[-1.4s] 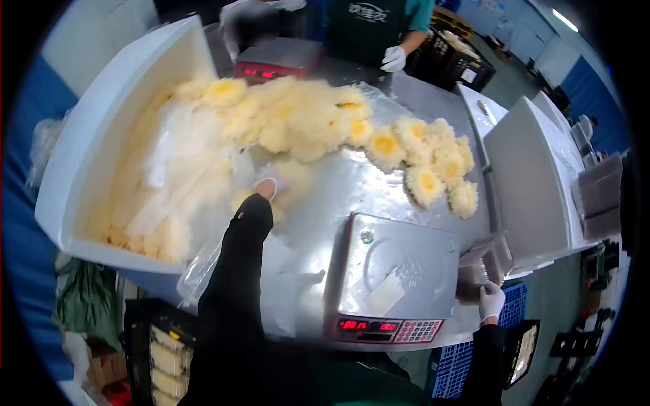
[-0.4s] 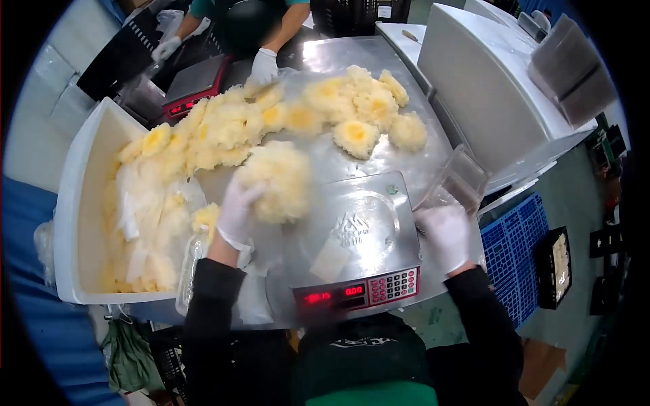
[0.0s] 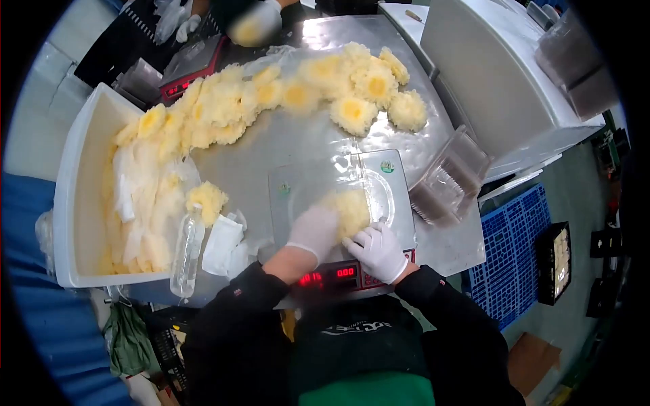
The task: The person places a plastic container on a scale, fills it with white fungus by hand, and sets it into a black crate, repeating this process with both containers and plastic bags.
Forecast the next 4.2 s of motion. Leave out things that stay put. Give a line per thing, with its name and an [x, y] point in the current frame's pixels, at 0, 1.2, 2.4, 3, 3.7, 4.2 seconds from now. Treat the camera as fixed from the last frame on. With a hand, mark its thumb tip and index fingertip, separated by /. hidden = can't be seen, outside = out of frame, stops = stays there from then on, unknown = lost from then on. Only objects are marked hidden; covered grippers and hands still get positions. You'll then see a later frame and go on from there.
white fungus cluster: [346, 212] [331, 219] [210, 341] hidden hidden hidden
clear plastic clamshell container: [350, 203] [332, 220] [210, 341] hidden hidden hidden
white fungus cluster: hidden hidden hidden hidden [206, 134] [223, 132]
clear plastic clamshell container: hidden hidden [447, 182] [442, 174] [407, 177] [329, 208]
left hand: [331, 226]/[332, 214] [311, 250]/[302, 227] [206, 341]/[201, 350] [206, 169]/[200, 157] [200, 146]/[199, 132] [205, 142]/[206, 135]
right hand: [360, 254]/[347, 242] [370, 241]/[370, 234] [456, 187]/[459, 187] [451, 204]/[451, 200] [437, 188]/[438, 181] [330, 272]/[324, 249]

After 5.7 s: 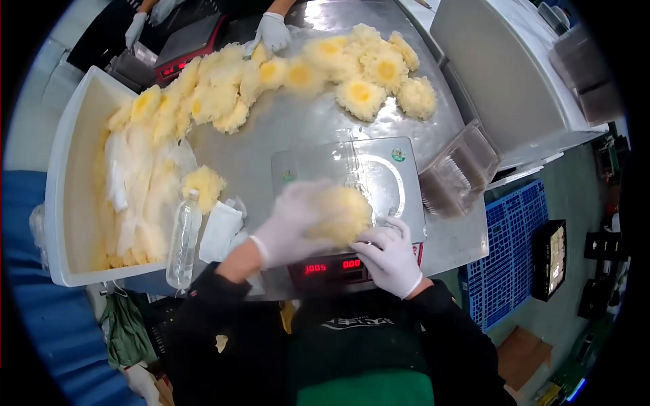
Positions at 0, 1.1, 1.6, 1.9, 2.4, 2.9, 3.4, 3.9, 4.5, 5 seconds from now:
white fungus cluster: [340, 214] [310, 223] [176, 362] [212, 377] hidden hidden hidden hidden hidden hidden
clear plastic clamshell container: [350, 203] [313, 221] [178, 363] [213, 377] hidden hidden hidden hidden hidden hidden
clear plastic clamshell container: hidden hidden hidden hidden hidden [458, 170] [458, 170] [458, 170] [428, 182] [371, 191]
white paper sheet: [117, 173] [117, 173] [117, 173] [117, 173] [117, 173] [124, 166] [112, 175] [232, 263] [238, 255] [238, 255]
white paper sheet: hidden hidden hidden hidden hidden hidden hidden [107, 157] [128, 140] [105, 152]
left hand: [325, 236]/[341, 206] [286, 260]/[279, 243] [169, 379]/[166, 372] [199, 386]/[205, 382] [144, 308]/[129, 303] [119, 177]/[113, 170] [110, 181]/[104, 174] [225, 247]/[218, 229] [119, 154]/[115, 150] [105, 155]/[101, 158]
right hand: [368, 254]/[360, 246] [355, 247]/[352, 230] [246, 291]/[239, 283] [250, 267]/[250, 262] [456, 172]/[459, 170] [451, 197]/[457, 192] [464, 186]/[465, 191] [513, 178]/[517, 173] [374, 238]/[368, 231] [358, 242]/[353, 237]

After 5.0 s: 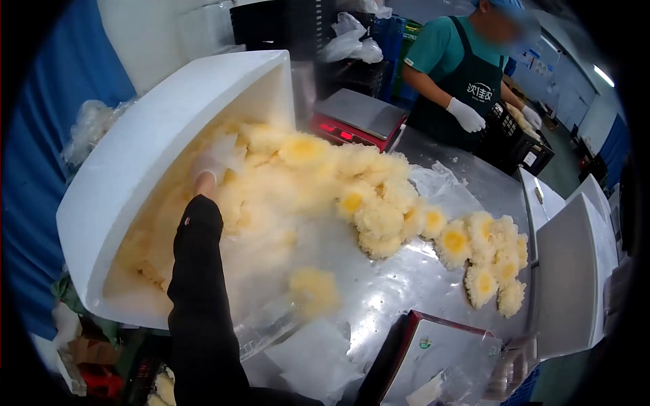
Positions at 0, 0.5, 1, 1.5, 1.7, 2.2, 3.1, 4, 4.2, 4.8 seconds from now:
clear plastic clamshell container: [462, 370] [449, 374] [449, 377] [448, 381] [448, 381] [453, 386] [456, 377] [453, 383] stops
white fungus cluster: hidden [330, 301] [342, 364] [359, 369] [353, 356] [399, 362] [458, 395] [477, 405] [456, 391] [448, 389]
white paper sheet: [223, 154] [291, 255] [304, 338] [289, 306] stops
left hand: [222, 157]/[212, 153] [278, 282]/[288, 260] [304, 361]/[293, 340] [354, 390]/[357, 369] [364, 378]/[363, 358] [386, 366]/[391, 349] outside/[427, 403] outside/[475, 392] [438, 399]/[450, 392] [448, 399]/[459, 393]

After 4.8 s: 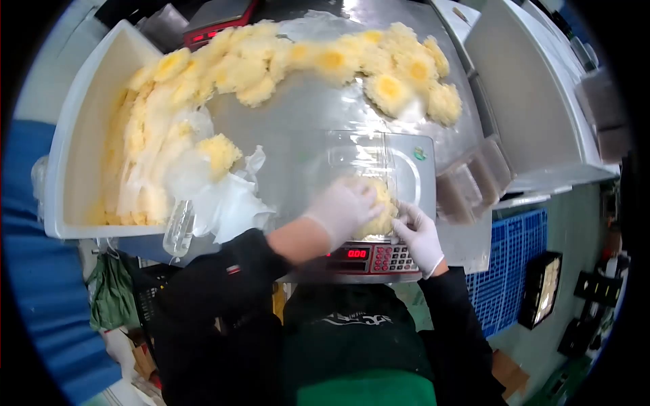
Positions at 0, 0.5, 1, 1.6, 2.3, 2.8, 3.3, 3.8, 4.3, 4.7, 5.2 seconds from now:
clear plastic clamshell container: [364, 193] [371, 200] [361, 197] [346, 189] [358, 181] [362, 185] [356, 192] [357, 199] [352, 199] [215, 257] [213, 361]
white fungus cluster: [368, 206] [356, 148] [260, 131] stops
white fungus cluster: hidden hidden hidden [134, 123] [355, 191] [357, 195] [345, 196] [356, 199] [352, 199] [219, 255] [213, 361]
left hand: [358, 214]/[371, 204] [329, 180]/[328, 142] [190, 140]/[187, 129] [130, 135]/[126, 136] [334, 189]/[342, 160] [296, 171]/[312, 147] [319, 133]/[303, 116] [320, 215]/[330, 185] [321, 237]/[316, 221] [193, 285]/[180, 261] [197, 369]/[195, 368]
right hand: [393, 222]/[392, 204] [409, 222]/[409, 205] [409, 219]/[409, 207] [395, 214]/[401, 206] [380, 218]/[388, 199] [424, 218]/[426, 202] [339, 214]/[338, 184] [393, 238]/[386, 230] [388, 225]/[392, 216] [257, 294]/[252, 276] [197, 251]/[196, 247]

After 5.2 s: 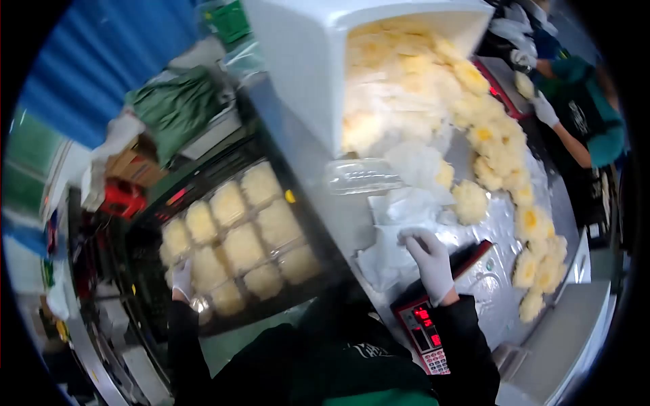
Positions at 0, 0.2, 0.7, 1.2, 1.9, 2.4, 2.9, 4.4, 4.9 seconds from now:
clear plastic bottle: [364, 177] [364, 177] [364, 177] [403, 154] [440, 174] [446, 167] [453, 170] [456, 185] [455, 187]
white paper sheet: [391, 249] [391, 249] [399, 244] [431, 245] [411, 246] [412, 248] stops
white paper sheet: [414, 164] [414, 164] [414, 164] [443, 161] [437, 221] stops
left hand: [187, 259]/[183, 254] [202, 228]/[185, 212] [384, 190]/[392, 151] [404, 175]/[411, 138] [430, 187]/[452, 164] [442, 180]/[464, 164] [448, 181]/[469, 168] [451, 197]/[472, 188] [450, 202]/[470, 190]
right hand: [408, 243]/[403, 235] [420, 195]/[430, 176] [414, 220]/[414, 207] [437, 209]/[455, 192] [377, 270]/[388, 246] [379, 276]/[387, 253] [382, 279]/[389, 255] stops

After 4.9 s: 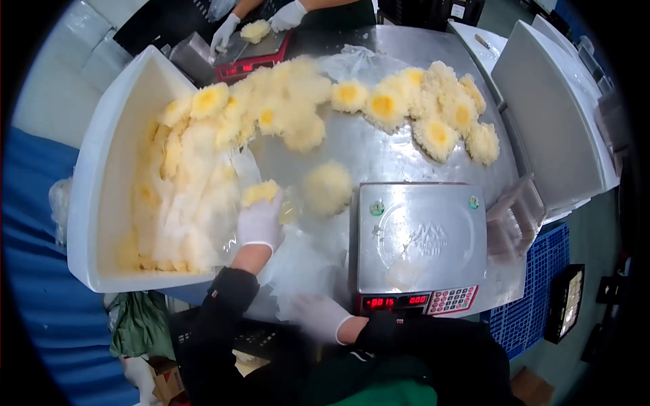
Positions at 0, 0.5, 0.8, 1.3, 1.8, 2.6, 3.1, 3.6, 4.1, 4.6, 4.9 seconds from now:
white fungus cluster: [328, 188] [328, 188] [328, 188] [328, 188] [333, 186] [309, 195] stops
yellowish fungus cluster: [262, 195] [262, 195] [262, 195] [262, 195] [262, 195] [262, 195] [266, 192] [232, 168] [306, 203] [447, 227] [462, 238]
clear plastic bottle: [256, 225] [256, 228] [255, 227] [257, 229] [249, 227] [233, 216] [243, 224] stops
clear plastic clamshell container: hidden hidden hidden hidden [512, 210] [512, 210] [512, 210] [514, 214] [521, 218] [536, 217] [463, 228]
left hand: [279, 225]/[280, 195] [281, 226]/[281, 197] [284, 225]/[284, 197] [284, 228]/[285, 198] [281, 222]/[284, 200] [267, 238]/[259, 208] [261, 207]/[267, 180] [228, 183]/[216, 166] [285, 210]/[290, 190] [432, 222]/[427, 198] [448, 239]/[449, 212]
right hand: [307, 329]/[296, 310] [309, 327]/[297, 308] [307, 328]/[296, 308] [306, 328]/[296, 309] [335, 219]/[332, 212] [301, 183]/[307, 182] [450, 164]/[448, 156] [514, 243]/[514, 240] [525, 237]/[526, 236] [518, 244]/[524, 239] [456, 286]/[453, 276]

